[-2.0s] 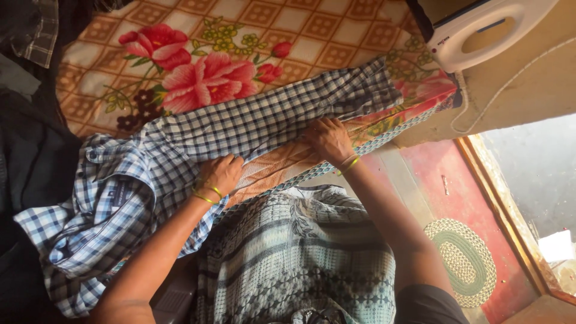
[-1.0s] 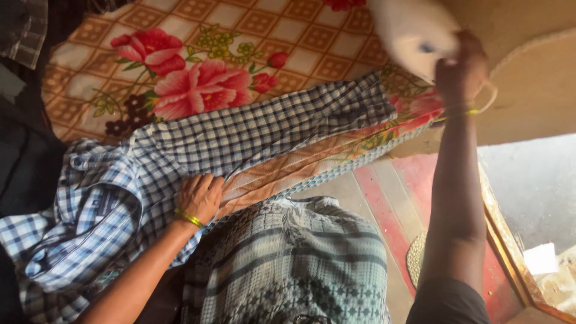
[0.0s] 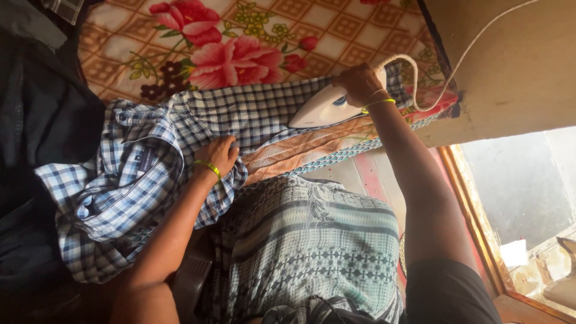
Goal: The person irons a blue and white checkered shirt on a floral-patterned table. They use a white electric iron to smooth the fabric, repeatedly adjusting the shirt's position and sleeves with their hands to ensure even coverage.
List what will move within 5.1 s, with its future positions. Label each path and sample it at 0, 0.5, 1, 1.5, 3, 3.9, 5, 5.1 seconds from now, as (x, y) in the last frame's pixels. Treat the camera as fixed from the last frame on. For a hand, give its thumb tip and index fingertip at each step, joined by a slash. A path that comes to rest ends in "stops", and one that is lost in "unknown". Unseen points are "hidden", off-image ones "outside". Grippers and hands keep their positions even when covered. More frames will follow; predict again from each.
white electric iron: (335, 103) (314, 109) (266, 122) (237, 116) (305, 90) (351, 105) (428, 92) (418, 82)
blue and white checkered shirt: (184, 148) (189, 149) (183, 153) (190, 154) (185, 153) (191, 141) (196, 137) (194, 135)
left hand: (236, 147)/(231, 139) (225, 146)/(217, 124) (205, 120)/(201, 102) (199, 119)/(190, 90) (214, 128)/(189, 90) (281, 134)/(269, 99) (266, 145)/(252, 102) (266, 143)/(253, 101)
right hand: (347, 92)/(335, 87) (324, 95)/(312, 93) (275, 114)/(267, 102) (249, 108)/(246, 93) (310, 83)/(302, 59) (353, 91)/(343, 88) (426, 78)/(420, 67) (416, 68)/(409, 60)

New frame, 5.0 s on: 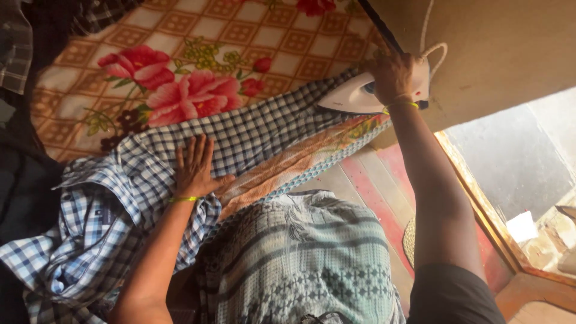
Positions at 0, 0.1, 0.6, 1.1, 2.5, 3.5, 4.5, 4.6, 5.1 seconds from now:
white electric iron: (373, 91) (360, 84) (307, 93) (278, 122) (229, 153) (397, 84) (449, 37) stops
blue and white checkered shirt: (157, 187) (155, 185) (147, 195) (151, 187) (153, 194) (148, 192) (171, 169) (172, 168) (168, 163)
left hand: (232, 177)/(209, 138) (230, 175)/(209, 137) (201, 157)/(173, 134) (191, 151)/(167, 132) (173, 151)/(155, 135) (188, 148)/(167, 130) (313, 103)/(311, 92) (335, 96)/(331, 82) (345, 79)/(341, 77)
right hand: (370, 77)/(362, 68) (357, 70)/(350, 64) (311, 79)/(302, 73) (279, 108)/(270, 109) (240, 139)/(215, 131) (408, 74)/(426, 64) (440, 52)/(456, 46) (439, 55)/(453, 49) (435, 76)/(452, 72)

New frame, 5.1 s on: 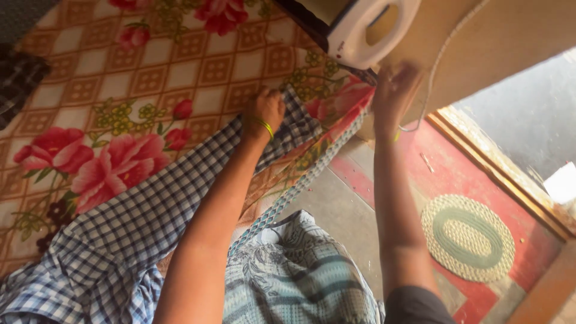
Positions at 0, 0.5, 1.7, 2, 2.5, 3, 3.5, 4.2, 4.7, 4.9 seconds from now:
blue and white checkered shirt: (108, 257) (104, 264) (105, 267) (104, 270) (106, 264) (114, 257) (112, 260) (108, 266) (114, 261) (110, 260)
left hand: (282, 100)/(279, 99) (279, 113)/(285, 103) (251, 131)/(254, 129) (243, 139)/(250, 135) (275, 124)/(276, 112) (274, 112)/(272, 111) (273, 123)/(274, 116) (241, 148)/(230, 121) (302, 147)/(286, 123) (313, 151)/(289, 123)
right hand: (378, 70)/(395, 60) (304, 121)/(304, 114) (288, 127)/(283, 112) (290, 128)/(286, 117) (293, 126)/(297, 112) (293, 122)/(290, 116) (295, 124)/(285, 106) (295, 129)/(283, 109) (296, 126)/(288, 108) (322, 105)/(327, 99)

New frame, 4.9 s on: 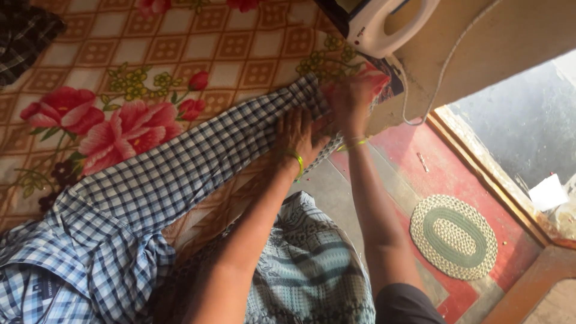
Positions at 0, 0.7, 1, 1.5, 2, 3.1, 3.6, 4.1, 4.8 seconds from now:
white electric iron: (389, 23) (311, 33) (281, 96) (278, 97) (278, 96) (282, 99) (279, 96) (280, 94) (297, 92)
left hand: (327, 138)/(305, 107) (329, 137)/(302, 106) (335, 150)/(316, 122) (273, 147)/(266, 147) (269, 140)/(267, 144) (278, 143)/(274, 143) (282, 136)/(279, 140) (290, 142)/(285, 141) (280, 144)/(277, 147)
right hand: (339, 93)/(344, 87) (355, 37)/(353, 8) (293, 79)/(276, 70) (287, 78)/(272, 73) (292, 79)/(275, 73) (294, 77)/(276, 75) (292, 76)/(274, 71) (288, 75)/(273, 72) (310, 72)/(297, 70)

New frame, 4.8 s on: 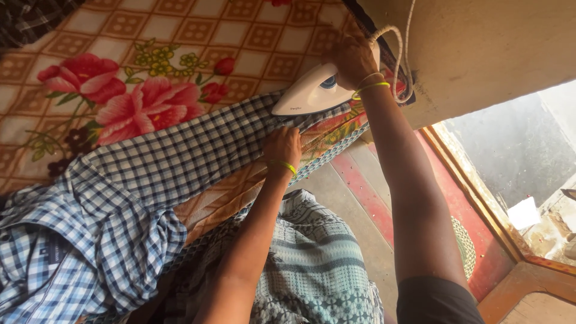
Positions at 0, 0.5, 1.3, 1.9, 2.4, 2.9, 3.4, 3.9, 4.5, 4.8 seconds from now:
white electric iron: (326, 85) (321, 85) (307, 99) (319, 104) (326, 99) (321, 106) (246, 149) (343, 96) (226, 137) (257, 118)
left hand: (299, 134)/(295, 137) (307, 130)/(304, 134) (326, 155)/(308, 134) (239, 165)/(231, 149) (238, 170)/(216, 148) (196, 189)/(170, 163) (160, 180)/(148, 165) (157, 183)/(143, 171) (141, 175)/(123, 161) (140, 165)/(111, 161)
right hand: (336, 69)/(324, 65) (335, 68)/(318, 60) (308, 83)/(296, 78) (325, 91)/(311, 86) (328, 86)/(315, 81) (321, 89)/(310, 84) (238, 131)/(234, 131) (345, 80)/(334, 73) (223, 116)/(210, 114) (255, 105)/(247, 101)

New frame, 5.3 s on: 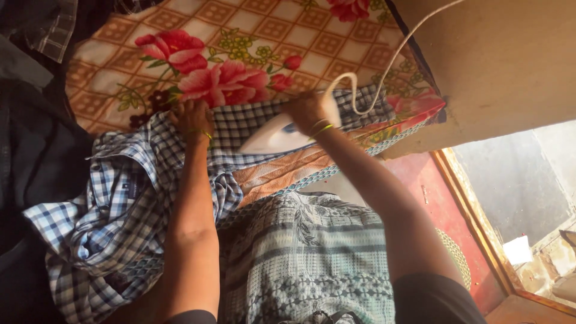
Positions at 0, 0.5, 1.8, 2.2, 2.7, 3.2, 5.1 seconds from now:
white electric iron: (290, 130) (295, 137) (300, 113) (248, 109) (344, 92) (261, 137) hidden
blue and white checkered shirt: (180, 168) (180, 168) (181, 173) (177, 172) (176, 168) (175, 168) (200, 169)
left hand: (210, 111)/(205, 107) (208, 108)/(201, 103) (175, 108)/(161, 110) (170, 106)/(157, 107) (171, 106)/(159, 108) (170, 105)/(155, 105) (105, 176)/(80, 160)
right hand: (294, 114)/(286, 112) (296, 122)/(290, 120) (293, 110)/(289, 89) (249, 105)/(240, 86) (349, 84)/(340, 73) (266, 122)/(253, 120) unknown

